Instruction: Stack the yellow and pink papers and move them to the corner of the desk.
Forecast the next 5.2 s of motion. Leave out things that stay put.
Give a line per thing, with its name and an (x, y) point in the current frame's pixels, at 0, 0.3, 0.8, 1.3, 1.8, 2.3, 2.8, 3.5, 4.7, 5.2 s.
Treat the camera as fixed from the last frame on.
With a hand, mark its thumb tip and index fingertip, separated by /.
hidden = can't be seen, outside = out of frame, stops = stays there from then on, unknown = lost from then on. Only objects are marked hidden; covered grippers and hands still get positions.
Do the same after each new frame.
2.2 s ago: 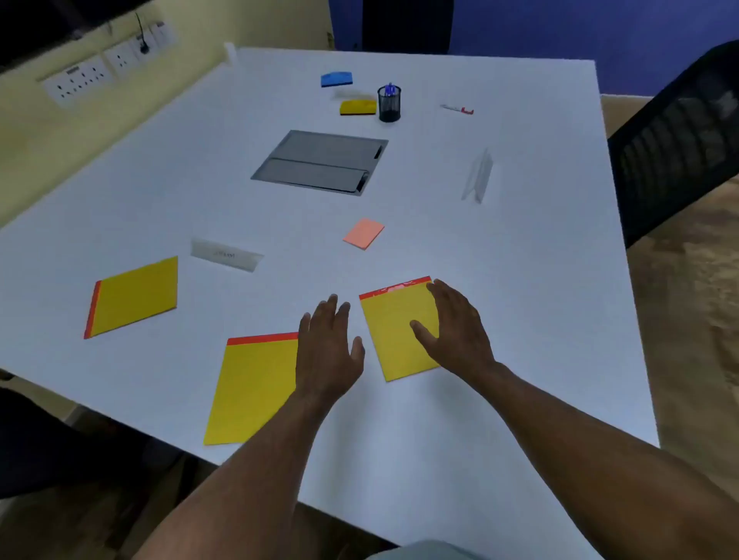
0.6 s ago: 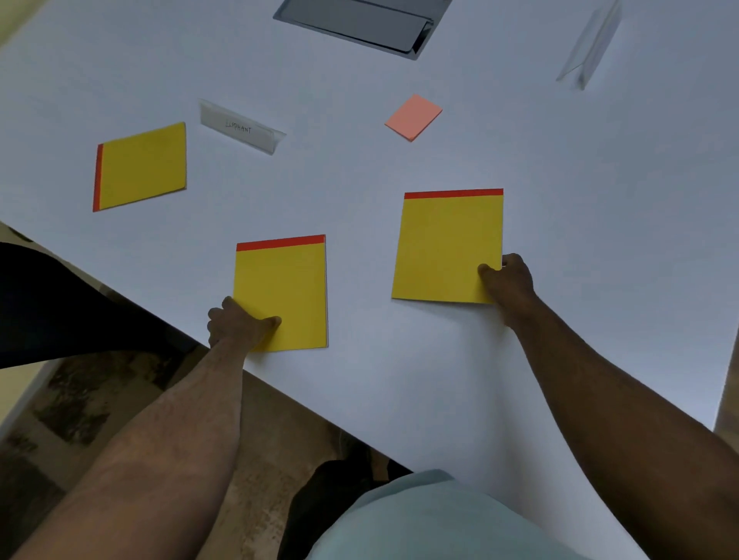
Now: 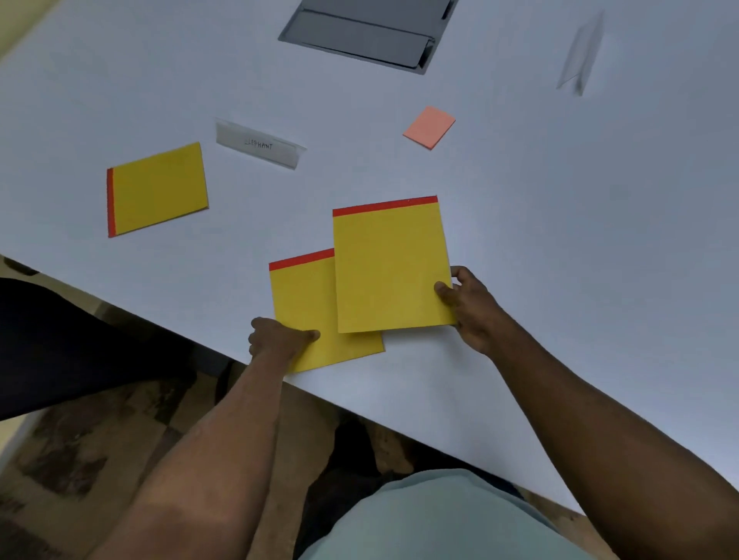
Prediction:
yellow notepad with red binding: (391, 264) (358, 272) (335, 293) (331, 283) (317, 232) (296, 233) (306, 242) (343, 250) (326, 196) hidden
yellow notepad with red binding: (314, 309) (284, 298) (261, 288) (264, 336) (226, 266) (205, 210) (222, 219) (258, 283) (303, 171) hidden
yellow notepad with red binding: (158, 189) (158, 189) (158, 189) (158, 189) (158, 189) (156, 184) (158, 184) (235, 191) (328, 224) (331, 228)
left hand: (319, 331)/(269, 330) (299, 308)/(291, 310) (296, 301)/(296, 292) (282, 290)/(289, 280) (180, 228)/(151, 234) (159, 210)/(100, 224) (128, 218)/(114, 221) (148, 136)/(165, 140) (282, 226)/(272, 192) (290, 229)/(282, 204)
right hand: (437, 283)/(435, 275) (396, 289)/(395, 281) (374, 308)/(375, 308) (357, 278)/(360, 270) (336, 233)/(349, 222) (313, 232)/(329, 222) (324, 242)/(337, 232) (359, 244)/(365, 236) (368, 231)/(370, 210) (368, 237)/(375, 219)

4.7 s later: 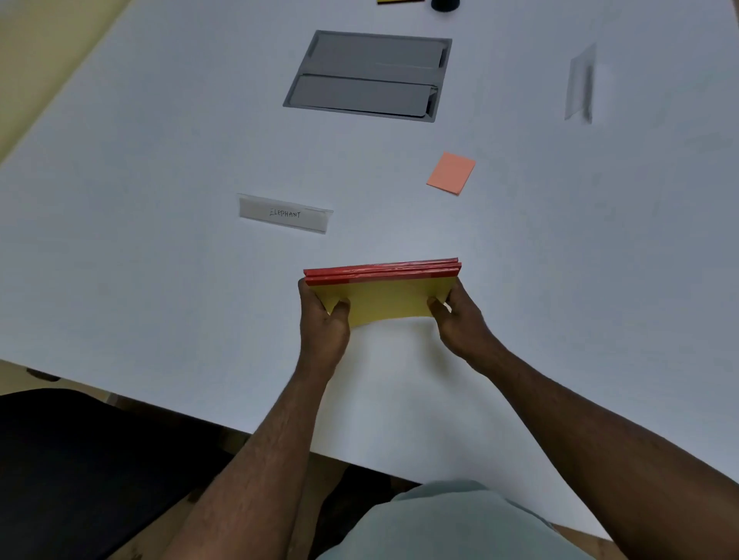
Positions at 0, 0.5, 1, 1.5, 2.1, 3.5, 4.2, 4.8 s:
yellow notepad with red binding: (383, 294) (383, 295) (395, 317) (395, 302) (395, 304) hidden outside outside
pink sticky note pad: (451, 172) (451, 172) (451, 172) (451, 172) (456, 185) hidden outside outside
left hand: (343, 307)/(327, 274) (346, 306)/(333, 281) (363, 307)/(357, 299) (365, 290)/(360, 285) (363, 292)/(358, 284) unknown
right hand: (432, 299)/(428, 276) (428, 302)/(430, 282) (430, 302)/(434, 309) (456, 195)/(473, 183) (463, 191)/(477, 184) unknown

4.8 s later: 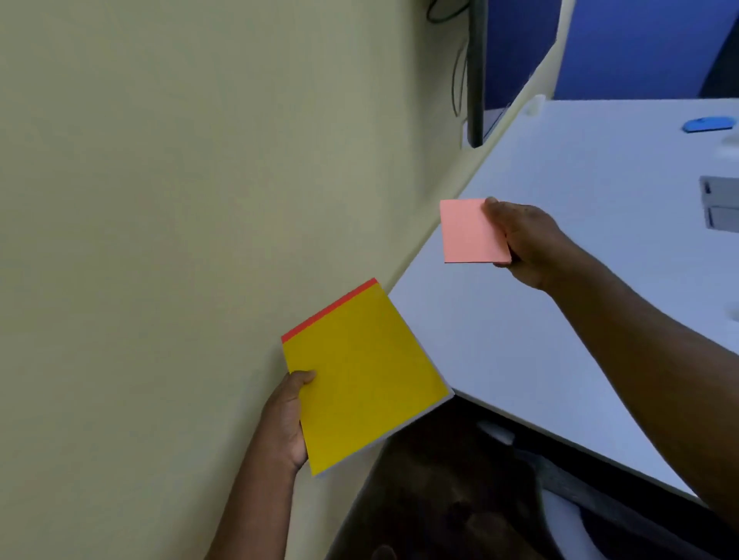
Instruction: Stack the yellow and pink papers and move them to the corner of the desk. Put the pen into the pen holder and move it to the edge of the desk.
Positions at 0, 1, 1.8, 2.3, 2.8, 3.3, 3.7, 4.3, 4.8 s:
yellow notepad with red binding: (361, 375) (431, 293) (426, 288) (426, 291) (423, 297) (423, 297) (423, 297) (423, 297) hidden
pink sticky note pad: (473, 231) (450, 298) (443, 299) (449, 287) (442, 290) (444, 292) (444, 292) (444, 292) hidden
left hand: (320, 380)/(323, 367) (411, 295)/(413, 294) (414, 289)/(396, 281) (420, 304)/(401, 282) (419, 303)/(402, 281) (421, 287)/(405, 272) (447, 251)/(433, 234) outside unknown
right hand: (486, 208)/(476, 222) (467, 286)/(456, 295) (461, 285)/(454, 301) (461, 281)/(463, 284) (447, 287)/(467, 286) (455, 277)/(477, 272) (465, 244)/(497, 222) outside unknown

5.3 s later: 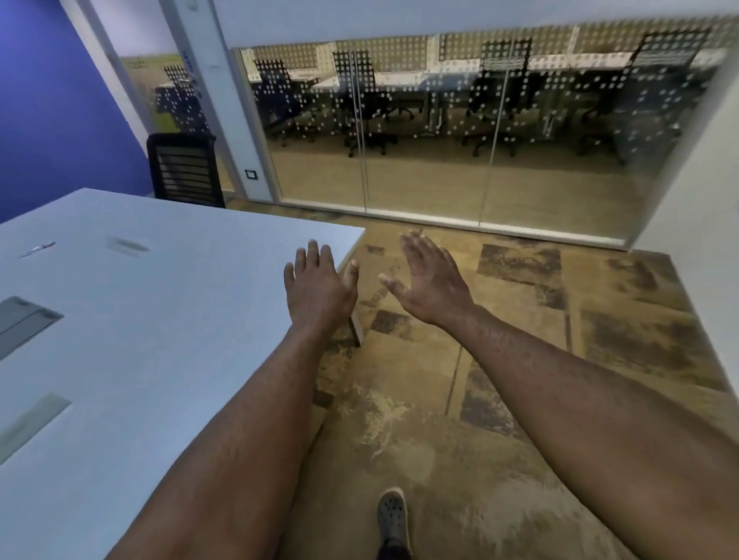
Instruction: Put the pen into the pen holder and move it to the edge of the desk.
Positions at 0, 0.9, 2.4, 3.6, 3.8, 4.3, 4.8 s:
left hand: (351, 261)/(322, 244) (407, 163)/(394, 158) (265, 130)/(251, 132) (145, 133)/(134, 136) (127, 131)/(115, 136) (71, 144)/(59, 149) (10, 157)/outside
right hand: (384, 275)/(405, 234) (427, 167)/(439, 149) (272, 128)/(267, 122) (157, 130)/(152, 126) (136, 128)/(131, 125) (84, 140)/(75, 136) (19, 151)/(5, 150)

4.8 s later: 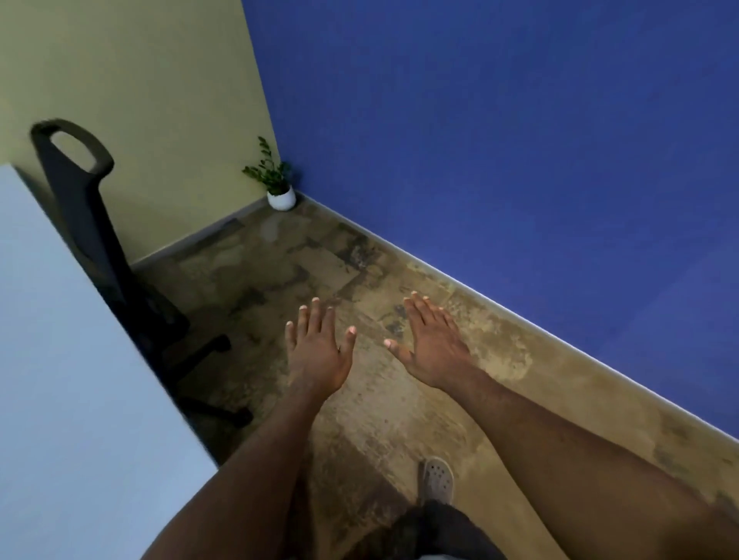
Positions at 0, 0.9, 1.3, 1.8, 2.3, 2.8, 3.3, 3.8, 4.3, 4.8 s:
left hand: (348, 327)/(328, 306) (144, 319)/(108, 336) (25, 386)/outside outside outside outside outside outside outside (27, 445)/outside
right hand: (387, 336)/(409, 293) (198, 291)/(180, 263) (78, 346)/(57, 330) outside outside outside outside outside outside outside

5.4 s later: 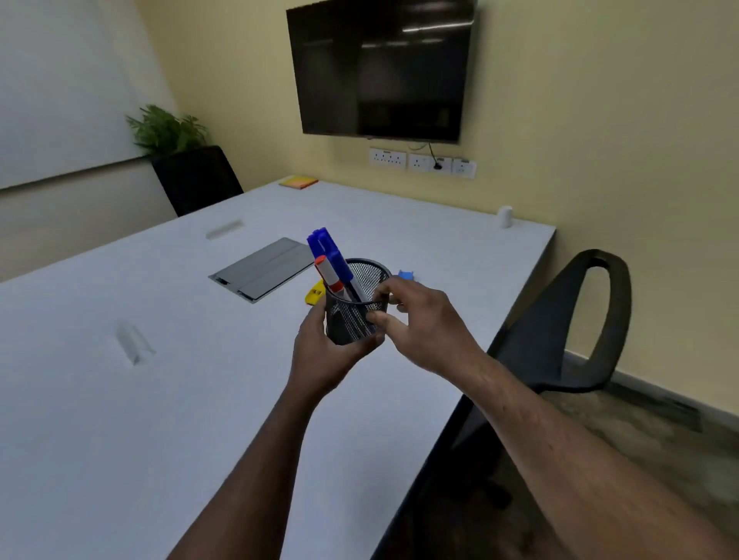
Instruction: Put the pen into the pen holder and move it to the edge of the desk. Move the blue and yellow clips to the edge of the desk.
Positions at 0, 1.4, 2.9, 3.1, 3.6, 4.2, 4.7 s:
white marker with red cap: (331, 278) (670, 148) (469, 193) (456, 190) (433, 188) stops
pen with blue cap: (346, 277) (676, 148) (473, 191) (459, 188) (437, 187) stops
black mesh pen holder: (356, 304) (654, 174) (470, 207) (457, 203) (437, 201) stops
left hand: (385, 334)/(356, 290) (677, 193)/(662, 163) (478, 247)/(448, 241) (472, 246)/(441, 239) (460, 248)/(431, 236) (464, 244)/(436, 241) (432, 269)/(411, 267)
right hand: (371, 314)/(374, 299) (684, 168)/(684, 168) (477, 202)/(476, 200) (462, 199)/(463, 197) (441, 196)/(442, 196) (460, 227)/(456, 226) (443, 245)/(437, 244)

